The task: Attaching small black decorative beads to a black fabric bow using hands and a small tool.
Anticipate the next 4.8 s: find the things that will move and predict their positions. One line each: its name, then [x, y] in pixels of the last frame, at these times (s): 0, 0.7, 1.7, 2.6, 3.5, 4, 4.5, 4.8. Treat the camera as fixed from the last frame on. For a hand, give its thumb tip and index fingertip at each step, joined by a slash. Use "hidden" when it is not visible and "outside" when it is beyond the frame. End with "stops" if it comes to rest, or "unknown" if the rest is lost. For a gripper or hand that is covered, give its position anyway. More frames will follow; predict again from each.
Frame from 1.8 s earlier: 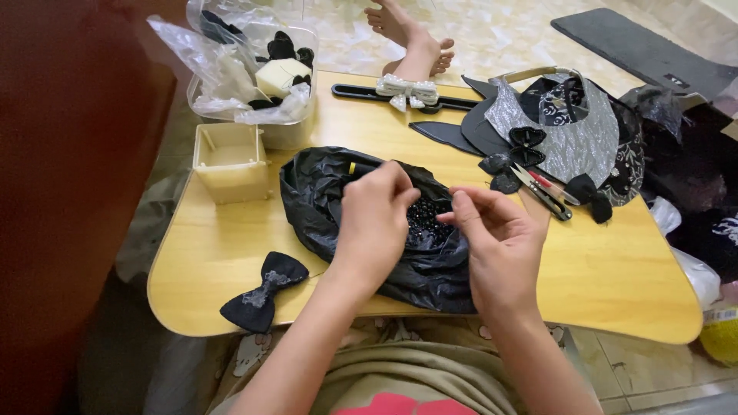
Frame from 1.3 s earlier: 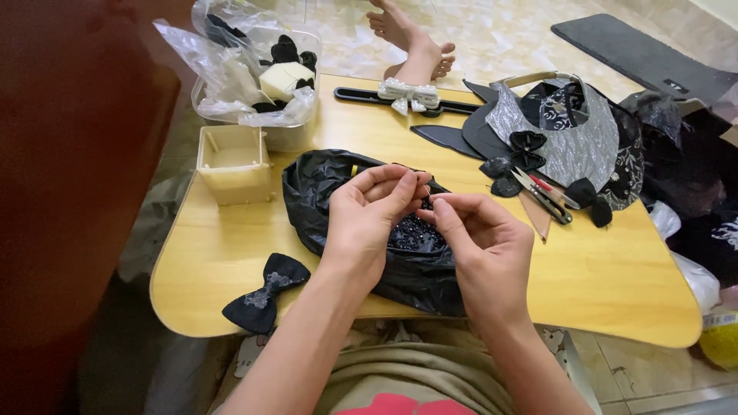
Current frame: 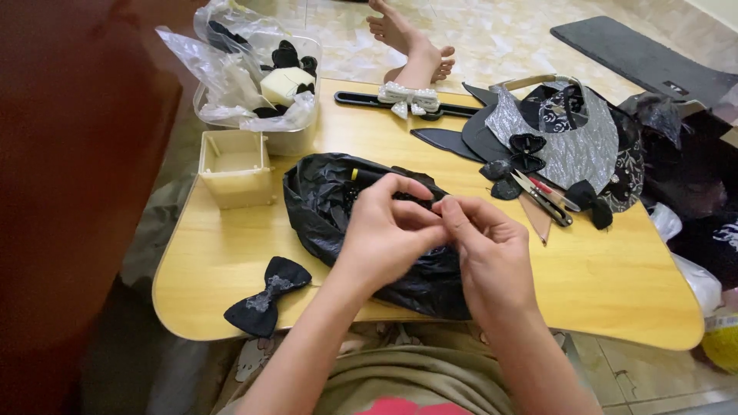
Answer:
black fabric bow with rhinestone: [268, 296] hidden [366, 261] [407, 222] [418, 224] [425, 224] [425, 227] [410, 223]
thin sewing needle: [437, 202] [498, 167] [383, 204] hidden hidden hidden hidden [447, 185]
left hand: [452, 234]/[432, 200] [407, 241]/[399, 196] [382, 206]/[380, 185] [387, 199]/[396, 188] [408, 186]/[404, 183] [398, 172]/[406, 184] [413, 194]/[414, 188] [398, 193]/[398, 185]
right hand: [448, 196]/[439, 198] [495, 166]/[477, 183] [387, 207]/[390, 226] [413, 189]/[408, 190] [424, 194]/[422, 182] [425, 194]/[430, 185] [428, 194]/[431, 179] [450, 190]/[448, 189]

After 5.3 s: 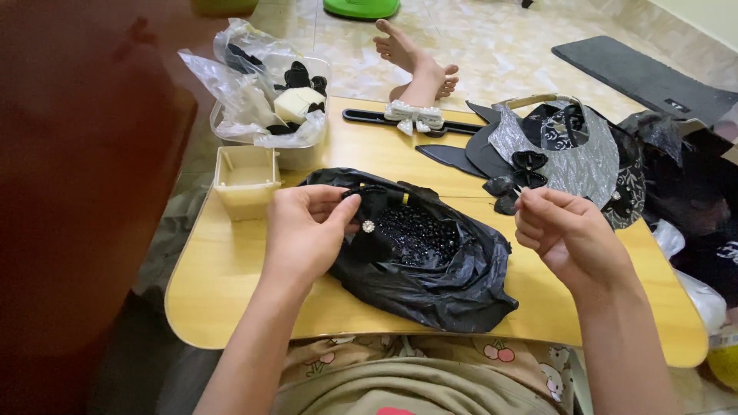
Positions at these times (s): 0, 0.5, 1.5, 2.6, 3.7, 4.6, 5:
black fabric bow with rhinestone: [368, 226] [378, 226] [396, 220] [402, 215] [412, 211] [381, 221] [395, 226]
thin sewing needle: [518, 191] [483, 195] [395, 203] [404, 204] hidden [525, 170] hidden
left hand: [358, 198]/[358, 198] [368, 197]/[364, 195] [389, 198]/[387, 197] [393, 198]/[399, 198] [414, 213]/[415, 219] [391, 200]/[392, 199] [416, 211]/[404, 213]
right hand: [523, 197]/[526, 215] [427, 210]/[427, 215] [397, 208]/[398, 225] [408, 207]/[400, 218] [424, 207]/[427, 197] [530, 169]/[518, 183] [464, 187]/[450, 200]

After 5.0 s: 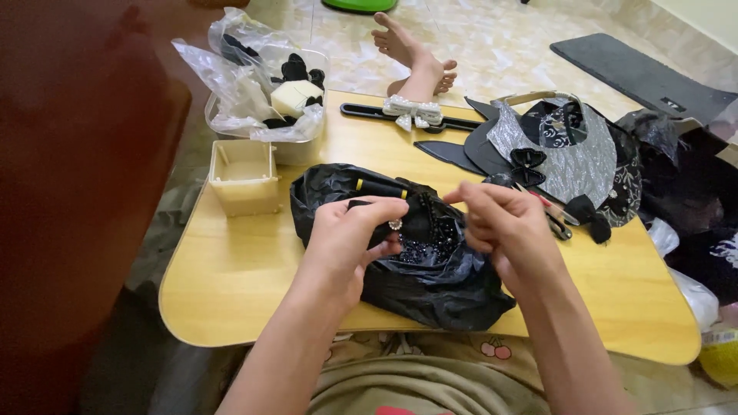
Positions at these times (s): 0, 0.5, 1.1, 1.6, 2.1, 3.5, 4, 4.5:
black fabric bow with rhinestone: [394, 222] [398, 224] [399, 217] [401, 219] [405, 223] [412, 224] stops
left hand: [416, 208]/[403, 210] [417, 203]/[408, 209] [422, 197]/[409, 202] [432, 200]/[416, 200] [433, 204]/[423, 197] stops
right hand: [464, 184]/[450, 196] [427, 198]/[427, 205] [456, 191]/[452, 207] [460, 200]/[451, 199] [443, 207]/[445, 204] [446, 213]/[448, 212] stops

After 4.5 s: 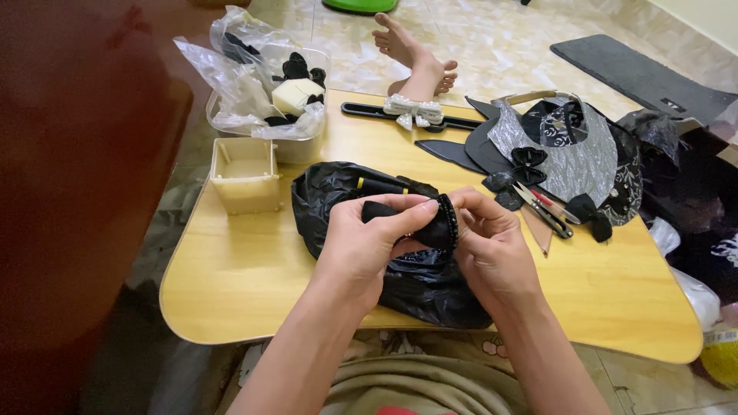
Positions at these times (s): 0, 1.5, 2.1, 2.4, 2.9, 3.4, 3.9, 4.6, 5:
black fabric bow with rhinestone: [412, 222] [395, 220] [367, 224] [375, 232] [376, 234] [383, 244] [380, 238] [380, 235] [367, 214]
thin sewing needle: hidden [423, 209] [418, 211] [415, 213] [415, 223] [419, 239] [407, 237] [404, 237] [411, 206]
left hand: [438, 206]/[428, 196] [424, 208]/[414, 201] [393, 214]/[387, 212] [401, 222]/[395, 216] [404, 228]/[397, 219] [410, 242]/[403, 232] [406, 233]/[399, 224] [407, 227]/[396, 217] [402, 198]/[399, 192]
right hand: [445, 212]/[447, 212] [422, 220]/[428, 212] [500, 165]/[493, 172] [428, 196]/[424, 201] [426, 203]/[423, 213] [422, 222]/[426, 234] [415, 223]/[414, 224] [416, 225]/[426, 211] [403, 220]/[409, 222]

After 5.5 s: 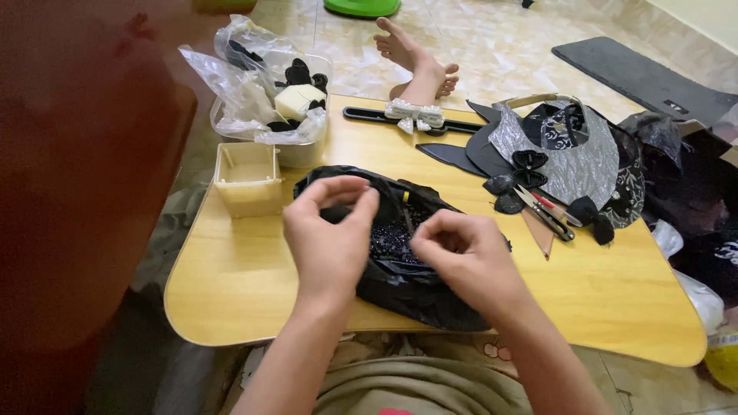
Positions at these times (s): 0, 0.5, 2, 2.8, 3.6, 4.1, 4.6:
black fabric bow with rhinestone: [340, 210] [322, 201] [434, 254] [393, 267] [393, 255] [401, 264] [417, 268]
thin sewing needle: [408, 226] [496, 227] hidden hidden hidden hidden hidden
left hand: [371, 195]/[368, 182] [316, 176]/[293, 182] [419, 221]/[418, 221] [382, 234]/[383, 238] [373, 218]/[378, 221] [394, 225]/[391, 244] [415, 242]/[404, 242]
right hand: [414, 247]/[411, 247] [498, 224]/[496, 221] [434, 206]/[429, 219] [521, 177]/[503, 183] [517, 183]/[498, 184] stops

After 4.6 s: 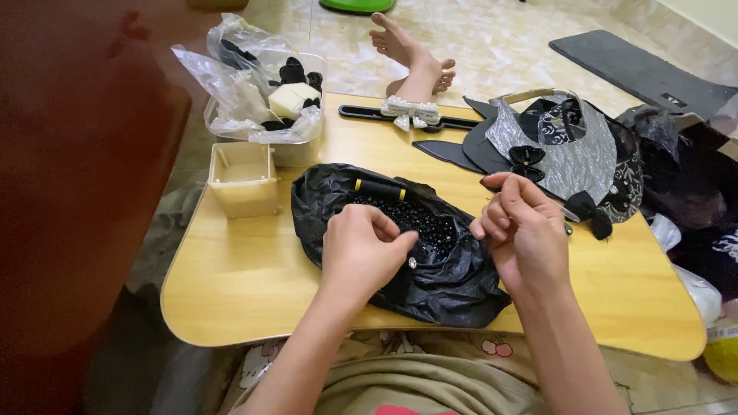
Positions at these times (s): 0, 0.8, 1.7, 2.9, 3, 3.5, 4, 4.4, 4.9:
black fabric bow with rhinestone: [407, 264] [322, 272] [302, 277] stops
thin sewing needle: hidden [435, 214] [442, 204] [419, 205] [420, 205] [417, 207] [416, 208] [436, 200] [452, 193]
left hand: [410, 238]/[399, 238] [333, 244]/[332, 235] [408, 225]/[405, 216] [417, 198]/[403, 191] [420, 202]/[409, 193] [409, 193]/[411, 188] [411, 194]/[412, 190] [405, 195]/[405, 185] [408, 227]/[399, 223]
right hand: [510, 175]/[489, 179] [440, 220]/[438, 221] [445, 216]/[442, 214] [425, 213]/[414, 215] [427, 212]/[416, 215] [426, 216]/[417, 221] [427, 218]/[416, 221] [439, 209]/[432, 198] [457, 202]/[448, 202]

